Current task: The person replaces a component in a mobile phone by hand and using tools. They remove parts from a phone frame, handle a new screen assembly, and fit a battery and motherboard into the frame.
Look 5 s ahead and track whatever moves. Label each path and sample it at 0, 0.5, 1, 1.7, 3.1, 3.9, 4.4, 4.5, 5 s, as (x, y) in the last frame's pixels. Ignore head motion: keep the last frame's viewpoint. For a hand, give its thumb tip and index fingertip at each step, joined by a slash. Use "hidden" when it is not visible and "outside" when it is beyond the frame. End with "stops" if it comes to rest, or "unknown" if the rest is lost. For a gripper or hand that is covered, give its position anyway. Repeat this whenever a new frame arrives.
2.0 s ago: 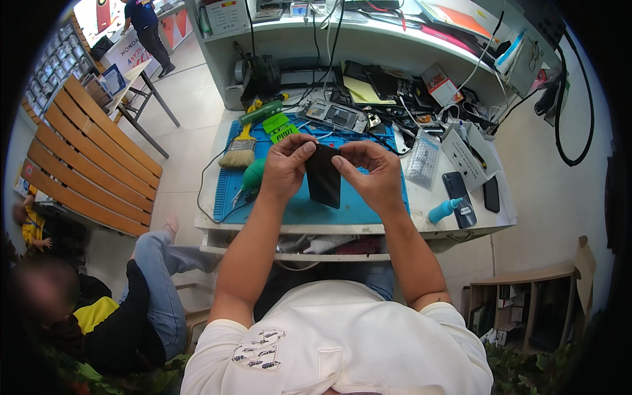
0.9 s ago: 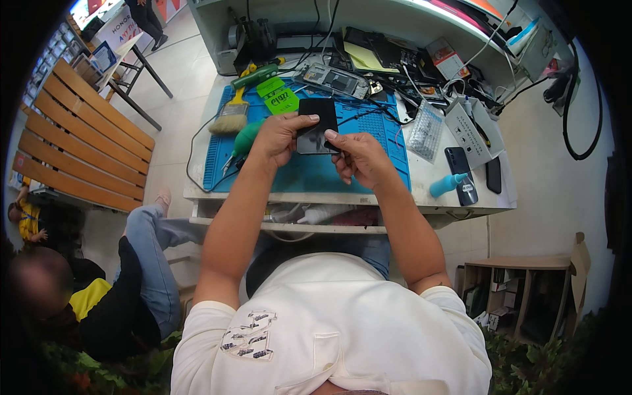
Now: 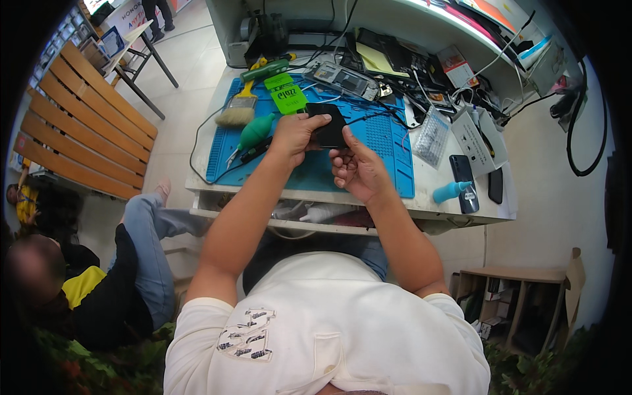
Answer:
black smartphone with open back and orange flex cable: (326, 125) (329, 118) (335, 117) (338, 116) (353, 136) (341, 158) (342, 162) stops
left hand: (327, 116)/(326, 120) (328, 109)/(324, 113) (336, 108)/(330, 112) (325, 99)/(333, 111) (333, 143)/(335, 131) (320, 131)/(318, 121) (319, 134)/(321, 122) stops
right hand: (352, 126)/(335, 155) (327, 148)/(354, 128) (339, 144)/(345, 126) (353, 137)/(356, 124) (355, 145)/(362, 126) (336, 139)/(340, 121) (331, 142)/(337, 124) (332, 142)/(337, 126) (333, 145)/(338, 129)

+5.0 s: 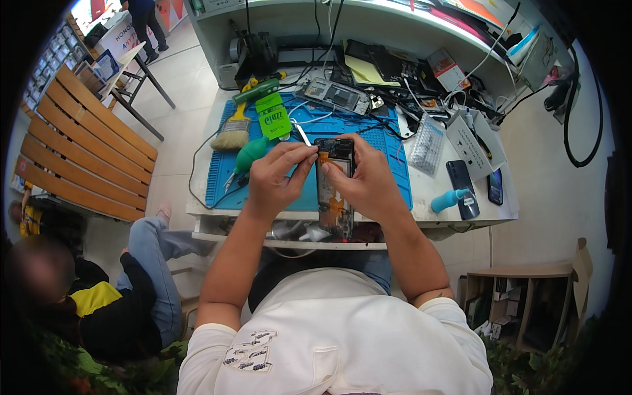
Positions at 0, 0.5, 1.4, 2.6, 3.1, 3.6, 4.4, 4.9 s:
black smartphone with open back and orange flex cable: (336, 186) (336, 186) (334, 183) (334, 194) (333, 196) (332, 196) (333, 198) (331, 193)
left hand: (313, 158)/(314, 147) (317, 167)/(323, 148) (307, 146)/(306, 142) (298, 157)/(298, 144) (300, 168)/(299, 159) (305, 166)/(302, 160) (306, 168)/(304, 158) (306, 162)/(307, 148)
right hand: (325, 166)/(329, 149) (327, 166)/(331, 151) (328, 157)/(329, 145) (325, 172)/(323, 157) (319, 173)/(318, 160) (315, 174)/(318, 166) (317, 179)/(317, 167) (318, 176)/(321, 158)

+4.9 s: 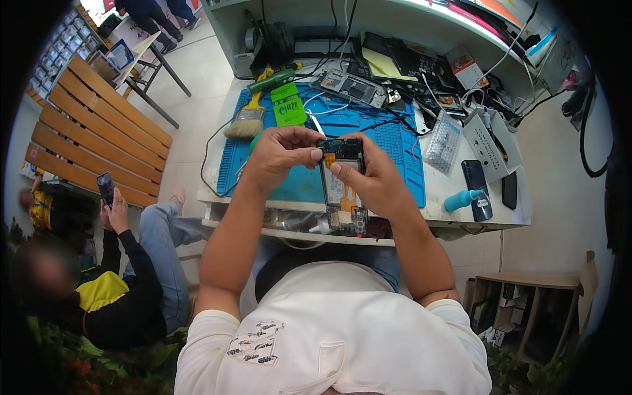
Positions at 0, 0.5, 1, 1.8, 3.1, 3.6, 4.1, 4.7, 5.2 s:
black smartphone with open back and orange flex cable: (344, 186) (344, 184) (345, 186) (344, 186) (384, 149) (384, 149) (388, 151) (388, 153) (387, 158)
left hand: (319, 153)/(321, 139) (321, 152)/(324, 136) (321, 156)/(324, 136) (322, 156)/(325, 140) (345, 184)/(340, 160) (344, 180)/(340, 167) (344, 180)/(335, 169) (347, 181)/(341, 181) (348, 181)/(342, 184)
right hand: (331, 168)/(335, 149) (336, 168)/(341, 148) (336, 170)/(341, 150) (337, 172)/(343, 150) (380, 141)/(375, 120) (373, 144)/(369, 122) (374, 144)/(374, 125) (373, 146)/(375, 127) (370, 151)/(374, 130)

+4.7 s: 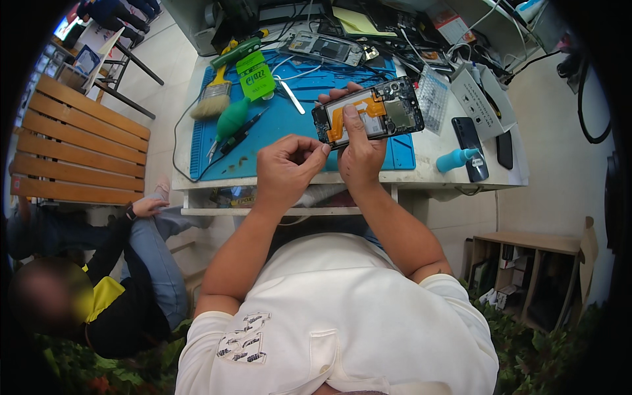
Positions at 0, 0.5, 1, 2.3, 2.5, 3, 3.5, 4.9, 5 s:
black smartphone with open back and orange flex cable: (368, 113) (367, 118) (365, 121) (365, 121) (363, 121) (357, 120) stops
left hand: (325, 147)/(319, 148) (326, 147)/(321, 151) (326, 146)/(320, 148) (320, 143)/(315, 136) (320, 143)/(313, 136) (325, 151)/(318, 138) (325, 156)/(320, 146) (322, 150)/(326, 148) (329, 157)/(331, 153)
right hand: (350, 106)/(351, 85) (346, 112)/(349, 88) (344, 114)/(348, 92) (338, 131)/(343, 107) (330, 146)/(335, 125) (331, 149)/(335, 130) (328, 154)/(336, 130) (381, 113)/(351, 98) (392, 107)/(351, 91)

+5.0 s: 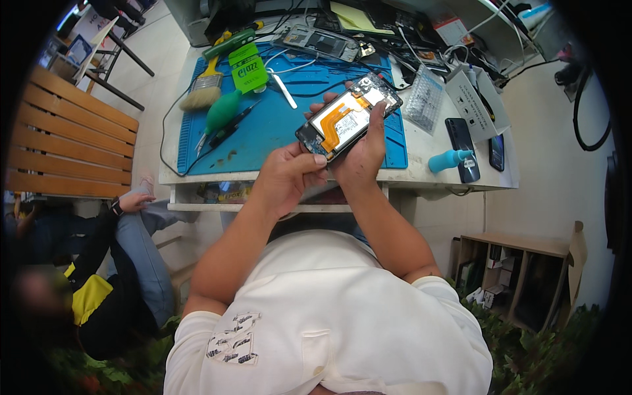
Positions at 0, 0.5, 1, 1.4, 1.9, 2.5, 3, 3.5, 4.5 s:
black smartphone with open back and orange flex cable: (349, 118) (330, 125) (329, 128) (331, 129) (332, 129) (319, 132) (312, 139) (313, 142) (304, 131)
left hand: (321, 153)/(322, 149) (321, 171)/(326, 157) (323, 170)/(330, 161) (327, 173)/(334, 162) (326, 173)/(339, 162) (298, 115)/(297, 100) (298, 120)/(300, 104) (298, 128)/(303, 107) (296, 116)/(297, 108)
right hand: (388, 105)/(346, 87) (364, 93)/(316, 97) (360, 93)/(315, 102) (360, 95)/(317, 103) (363, 94)/(319, 102) (347, 103)/(317, 102) (332, 112)/(308, 117) (333, 115)/(308, 121) (314, 137)/(301, 130)

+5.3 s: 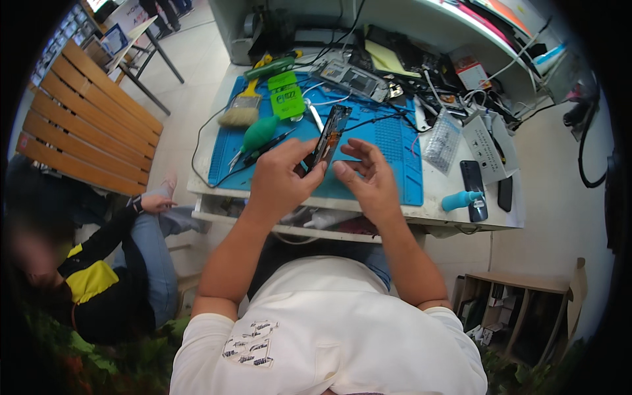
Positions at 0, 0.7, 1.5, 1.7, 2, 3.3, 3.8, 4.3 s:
black smartphone with open back and orange flex cable: (327, 140) (351, 139) (337, 168) (337, 169) (337, 174) (360, 141) (361, 139) (366, 140)
left hand: (326, 170)/(322, 144) (337, 172)/(345, 141) (320, 129)/(327, 122) (314, 134)/(320, 127) (315, 137)/(315, 131) (341, 182)/(350, 151) (351, 167)/(354, 146) (352, 160)/(350, 141)
right hand: (334, 170)/(345, 145) (340, 166)/(349, 138) (357, 168)/(333, 159) (357, 166)/(330, 163) (356, 166)/(330, 164) (383, 127)/(358, 128) (383, 131)/(361, 134) (386, 135)/(367, 135)

